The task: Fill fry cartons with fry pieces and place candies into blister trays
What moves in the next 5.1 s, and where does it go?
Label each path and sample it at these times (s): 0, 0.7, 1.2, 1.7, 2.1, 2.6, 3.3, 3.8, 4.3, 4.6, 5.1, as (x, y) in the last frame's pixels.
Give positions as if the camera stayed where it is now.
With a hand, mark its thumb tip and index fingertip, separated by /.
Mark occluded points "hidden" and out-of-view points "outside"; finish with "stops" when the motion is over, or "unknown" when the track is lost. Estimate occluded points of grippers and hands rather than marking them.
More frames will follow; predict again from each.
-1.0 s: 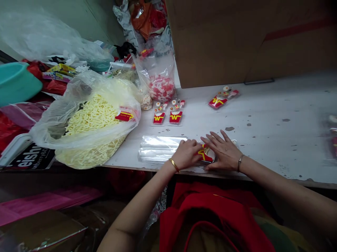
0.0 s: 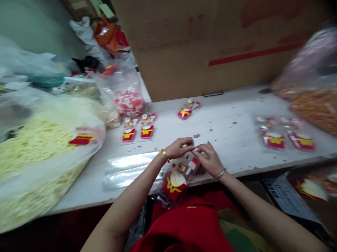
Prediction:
filled candy tray with red fry carton: (179, 176) (233, 150) (268, 133) (268, 133) (268, 133) (268, 133) (268, 133) (268, 133) (268, 133) (268, 133) hidden
filled candy tray with red fry carton: (188, 109) (189, 107) (198, 131) (196, 157) (186, 165) (187, 168) (187, 165) (189, 164) (180, 172) (180, 178) (245, 129)
clear plastic sleeve: (176, 181) (233, 152) (269, 134) (269, 134) (269, 134) (269, 134) (269, 134) (269, 134) (269, 134) (269, 134) hidden
clear plastic sleeve: hidden hidden hidden (135, 170) (135, 170) (149, 161) (149, 167) (178, 168) (176, 177) (178, 184) (245, 130)
left hand: (195, 147)/(192, 149) (195, 121)/(192, 114) (197, 147)/(199, 142) (158, 164)/(154, 164) (156, 164)/(157, 168) (172, 174)/(169, 163) (171, 178)/(170, 182) (176, 175)/(177, 164) (192, 156)/(191, 157) (195, 143)/(192, 145) (185, 128)/(182, 121)

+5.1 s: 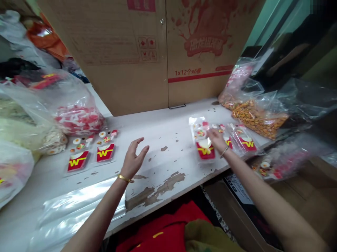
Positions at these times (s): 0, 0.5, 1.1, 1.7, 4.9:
filled candy tray with red fry carton: (202, 140) (219, 139) stops
filled candy tray with red fry carton: (106, 147) (105, 149) (164, 170) (156, 188) (147, 189)
clear plastic sleeve: (202, 141) (219, 140) stops
clear plastic sleeve: hidden hidden (77, 218) (83, 217) (124, 215)
left hand: (147, 148)/(144, 140) (116, 158)/(111, 157) (133, 194)/(131, 190) (116, 196)/(116, 201) (145, 184)/(144, 183)
right hand: (206, 129)/(203, 135) (199, 139)/(202, 131) (158, 195)/(144, 170) (149, 213)/(130, 186) (159, 174)/(158, 171)

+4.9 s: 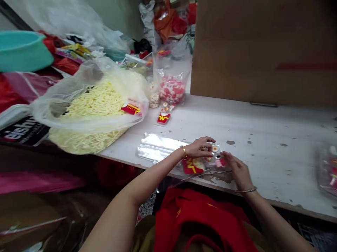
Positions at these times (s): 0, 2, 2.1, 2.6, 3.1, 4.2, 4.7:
filled candy tray with red fry carton: (165, 114) (187, 117) (210, 128) (230, 155) (222, 159) (217, 164) (220, 159)
clear plastic sleeve: hidden hidden hidden (163, 150) (163, 150) (190, 138) (178, 150)
left hand: (213, 156)/(210, 155) (187, 131)/(186, 129) (202, 143)/(204, 140) (189, 155)/(184, 152) (188, 152)/(184, 152) (190, 158)/(190, 155) (205, 167)/(202, 168)
right hand: (229, 156)/(224, 154) (262, 147)/(261, 133) (242, 152)/(242, 135) (218, 169)/(214, 143) (212, 172)/(208, 146) (201, 175)/(202, 150) (203, 166)/(206, 144)

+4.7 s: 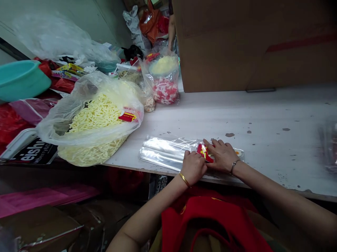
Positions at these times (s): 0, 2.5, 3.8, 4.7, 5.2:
left hand: (205, 163)/(203, 164) outside outside outside outside
right hand: (204, 162)/(204, 140) outside outside outside outside

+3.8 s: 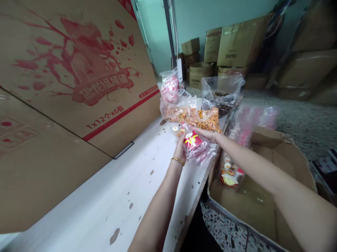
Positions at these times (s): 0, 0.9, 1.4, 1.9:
stack of wrapped candy trays: (194, 143) (237, 174) (236, 175) (232, 183)
left hand: (186, 134)/(189, 134) (240, 188)/(233, 159) (252, 209)/(250, 165) (241, 215)/(254, 189)
right hand: (191, 129)/(188, 137) (239, 186)/(254, 161) (236, 203)/(246, 174) (252, 180)/(230, 178)

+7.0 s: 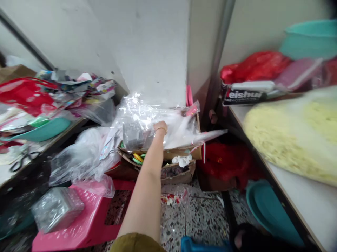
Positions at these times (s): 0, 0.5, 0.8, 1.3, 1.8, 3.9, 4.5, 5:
stack of empty clear blister trays: (135, 133) (227, 78) hidden hidden hidden hidden hidden hidden
left hand: (166, 127)/(164, 127) (242, 113)/(233, 110) unknown

